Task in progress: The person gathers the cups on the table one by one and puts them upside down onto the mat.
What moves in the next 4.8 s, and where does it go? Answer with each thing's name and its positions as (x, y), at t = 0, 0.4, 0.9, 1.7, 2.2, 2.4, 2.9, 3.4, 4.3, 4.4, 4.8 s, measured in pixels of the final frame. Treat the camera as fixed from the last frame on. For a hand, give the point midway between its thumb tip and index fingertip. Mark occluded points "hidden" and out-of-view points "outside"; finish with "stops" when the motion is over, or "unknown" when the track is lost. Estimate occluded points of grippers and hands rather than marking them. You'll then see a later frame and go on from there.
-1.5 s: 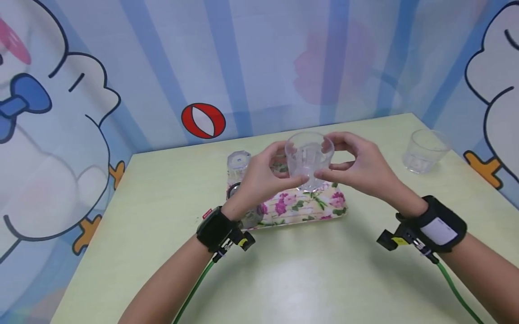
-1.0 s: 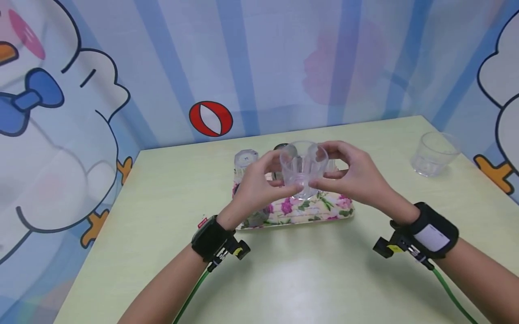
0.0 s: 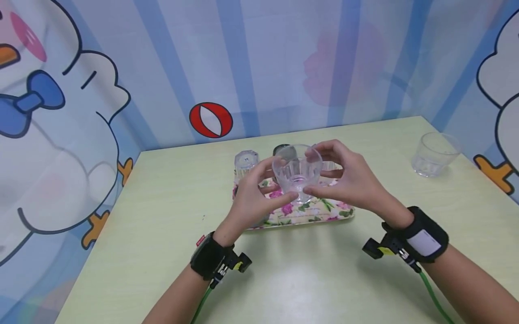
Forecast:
left hand: (286, 176) (292, 177) (291, 179) (282, 174) (279, 171) (276, 170) stops
right hand: (305, 170) (302, 169) (304, 166) (310, 164) (312, 168) (310, 169) (306, 174) (301, 180) (296, 187) (295, 187) (302, 180)

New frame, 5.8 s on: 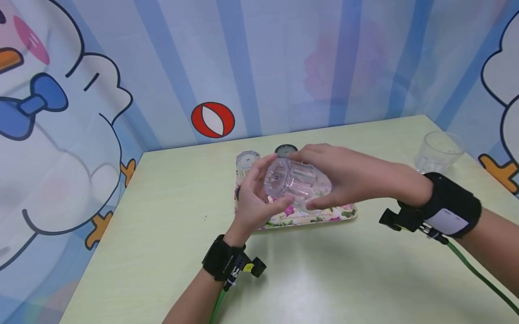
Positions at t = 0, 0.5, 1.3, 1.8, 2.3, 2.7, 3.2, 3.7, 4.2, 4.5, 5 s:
clear faceted cup: (295, 182) (297, 183) (293, 177) (287, 170) (288, 169) (291, 171) (295, 177) (295, 177) (294, 177) (295, 179) (296, 181)
right hand: (294, 182) (296, 184) (293, 180) (292, 174) (293, 176) (295, 178) (298, 180) (297, 181) (298, 175) stops

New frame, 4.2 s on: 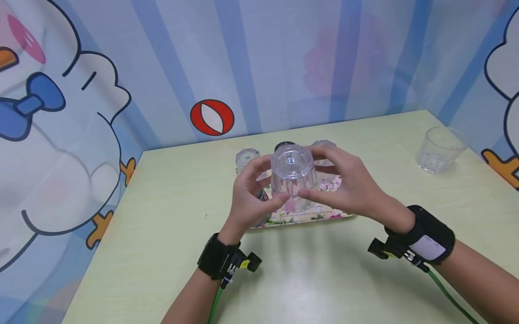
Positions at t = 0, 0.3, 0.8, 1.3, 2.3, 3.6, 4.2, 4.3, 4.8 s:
clear faceted cup: (294, 176) (294, 177) (296, 179) (296, 182) (297, 187) (295, 193) stops
left hand: (279, 173) (280, 174) (282, 173) (284, 176) (287, 181) (286, 187) stops
right hand: (297, 173) (298, 170) (301, 171) (300, 175) (300, 179) (297, 186) stops

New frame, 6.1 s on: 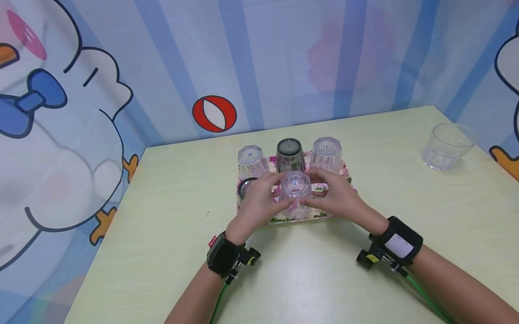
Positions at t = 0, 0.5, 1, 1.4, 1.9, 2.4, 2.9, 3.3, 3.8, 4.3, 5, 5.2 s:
left hand: (287, 185) (288, 186) (287, 186) (288, 186) (288, 185) (306, 181) (339, 181) (359, 176) (372, 170) (388, 162) (409, 151) (414, 146)
right hand: (299, 185) (299, 186) (299, 186) (299, 186) (299, 185) (319, 177) (355, 174) (385, 170) (417, 163) (434, 160) (447, 151) (447, 150)

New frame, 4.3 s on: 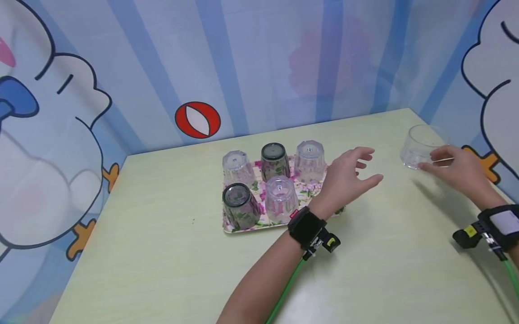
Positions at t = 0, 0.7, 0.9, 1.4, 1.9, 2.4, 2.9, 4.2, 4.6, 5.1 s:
clear faceted cup: (423, 148) (423, 148) (423, 148) (423, 148) (424, 145) (423, 145) (422, 145) (425, 143) (417, 144) (408, 146)
left hand: (368, 163) (387, 153) (392, 148) (398, 140) (400, 139) (405, 142) (404, 144) (404, 142) (399, 143) (391, 145)
right hand: (411, 160) (423, 151) (423, 150) (420, 148) (419, 144) (417, 145) (415, 146) (417, 145) (412, 146) (403, 148)

